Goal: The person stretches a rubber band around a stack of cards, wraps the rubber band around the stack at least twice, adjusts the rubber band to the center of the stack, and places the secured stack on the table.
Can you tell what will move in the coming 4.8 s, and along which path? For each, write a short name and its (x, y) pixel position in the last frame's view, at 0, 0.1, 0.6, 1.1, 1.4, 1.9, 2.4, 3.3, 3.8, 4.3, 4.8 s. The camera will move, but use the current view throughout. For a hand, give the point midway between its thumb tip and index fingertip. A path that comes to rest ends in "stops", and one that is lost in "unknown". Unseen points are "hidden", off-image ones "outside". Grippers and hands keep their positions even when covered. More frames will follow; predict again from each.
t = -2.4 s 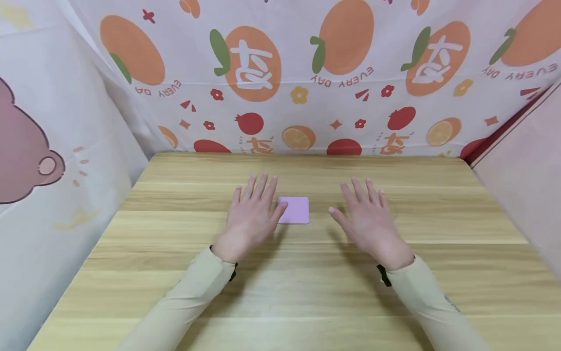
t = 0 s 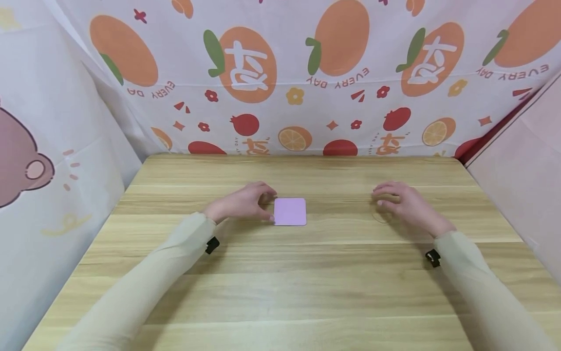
thin tan rubber band: (382, 212) (382, 212) (382, 212) (382, 212) (382, 212) (382, 212) (382, 212) (381, 211) (381, 212) (378, 210) (373, 199)
left hand: (259, 208) (261, 208) (267, 212) (270, 212) (270, 214) (271, 215) (272, 214) (269, 212) (267, 211) (268, 210) (267, 202)

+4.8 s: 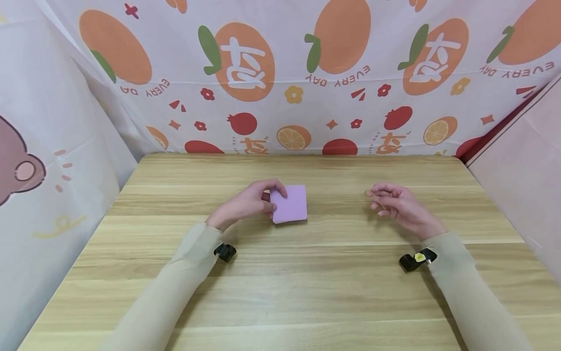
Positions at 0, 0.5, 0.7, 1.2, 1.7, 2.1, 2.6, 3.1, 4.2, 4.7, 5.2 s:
stack of purple cards: (288, 204) (289, 202) (290, 204) (292, 204) (295, 203) (299, 205) (302, 205) (305, 206) (301, 194) (296, 186) (294, 180)
thin tan rubber band: (373, 200) (363, 202) (354, 201) (339, 199) (329, 196) (322, 193) (315, 192) (315, 195) (312, 189) (308, 186) (307, 189)
left hand: (265, 203) (265, 203) (267, 203) (270, 198) (273, 198) (277, 198) (281, 197) (283, 198) (278, 193) (271, 185) (267, 178)
right hand: (360, 196) (354, 192) (342, 191) (324, 191) (313, 190) (306, 190) (299, 190) (300, 192) (299, 198) (296, 205) (292, 220)

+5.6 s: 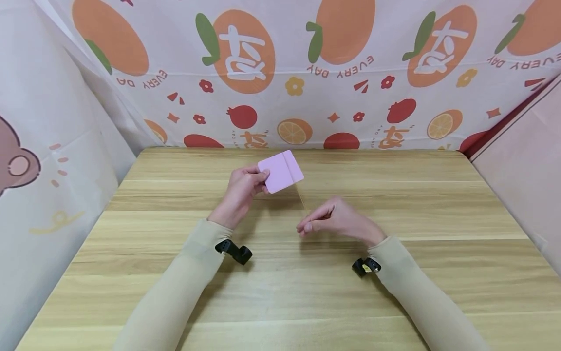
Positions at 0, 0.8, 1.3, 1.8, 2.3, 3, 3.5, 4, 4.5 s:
stack of purple cards: (280, 172) (283, 175) (283, 176) (283, 175) (292, 177) (301, 194) (305, 198) (309, 197) (298, 183)
thin tan rubber band: (295, 184) (296, 185) (295, 186) (298, 182) (306, 186) (314, 196) (320, 201) (322, 199) (310, 181)
left hand: (255, 171) (258, 175) (258, 176) (258, 175) (266, 178) (273, 193) (278, 199) (281, 198) (273, 182)
right hand: (286, 229) (288, 184) (297, 179) (296, 187) (296, 192) (300, 189) (297, 190) (299, 193) (302, 186)

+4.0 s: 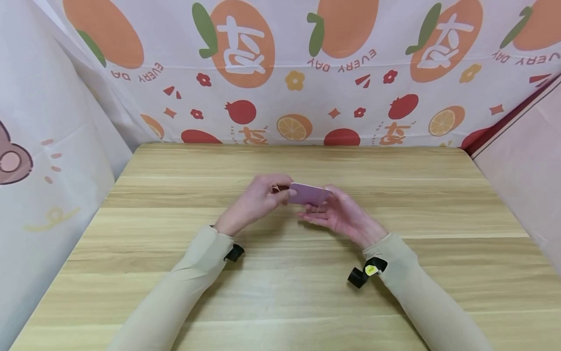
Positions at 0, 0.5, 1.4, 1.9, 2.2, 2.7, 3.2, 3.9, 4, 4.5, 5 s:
stack of purple cards: (309, 195) (298, 180) (283, 179) (285, 181) (290, 186) (299, 194) (304, 199) (306, 201) (306, 202) (309, 205) (307, 199)
thin tan rubber band: (322, 197) (310, 178) (293, 178) (294, 180) (300, 185) (308, 194) (315, 199) (315, 201) (316, 202) (316, 207) (314, 200)
left hand: (280, 195) (273, 179) (259, 177) (259, 181) (265, 186) (272, 194) (279, 199) (279, 197) (279, 198) (282, 200) (279, 196)
right hand: (299, 190) (301, 184) (299, 181) (311, 173) (309, 174) (306, 176) (304, 182) stops

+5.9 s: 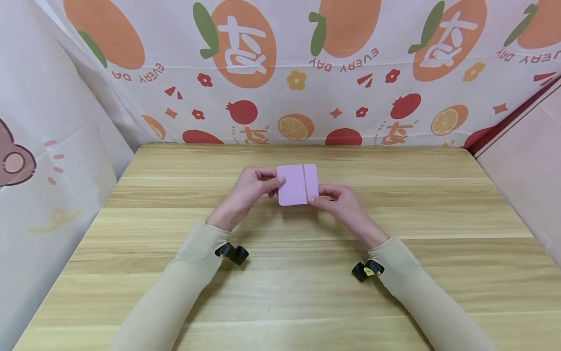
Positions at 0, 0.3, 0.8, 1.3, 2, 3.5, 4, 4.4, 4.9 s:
stack of purple cards: (297, 184) (298, 185) (299, 185) (302, 185) (305, 191) (316, 202) (305, 192) (298, 187) (299, 186)
thin tan rubber band: (305, 183) (305, 184) (307, 184) (308, 184) (311, 190) (318, 203) (308, 192) (302, 187) (302, 185)
left hand: (269, 182) (270, 180) (273, 178) (273, 181) (278, 188) (289, 196) (277, 188) (271, 183) (272, 182)
right hand: (294, 197) (293, 201) (290, 202) (290, 205) (296, 191) (303, 181) (299, 191) (292, 202) (289, 205)

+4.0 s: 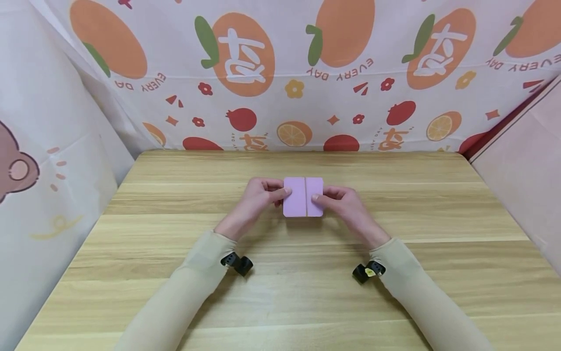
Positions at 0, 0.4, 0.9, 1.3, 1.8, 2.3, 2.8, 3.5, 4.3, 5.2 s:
stack of purple cards: (303, 197) (297, 192) (298, 191) (297, 188) (296, 187) (297, 190) (299, 191) (298, 188) (291, 187) (298, 197)
thin tan rubber band: (306, 197) (300, 192) (300, 190) (300, 187) (298, 186) (299, 189) (300, 190) (298, 187) (293, 187) (299, 197)
left hand: (276, 193) (270, 188) (271, 187) (270, 183) (269, 182) (270, 184) (272, 186) (270, 185) (265, 182) (272, 192)
right hand: (297, 196) (290, 207) (288, 210) (286, 210) (284, 207) (284, 209) (284, 209) (283, 209) (283, 211) (293, 201)

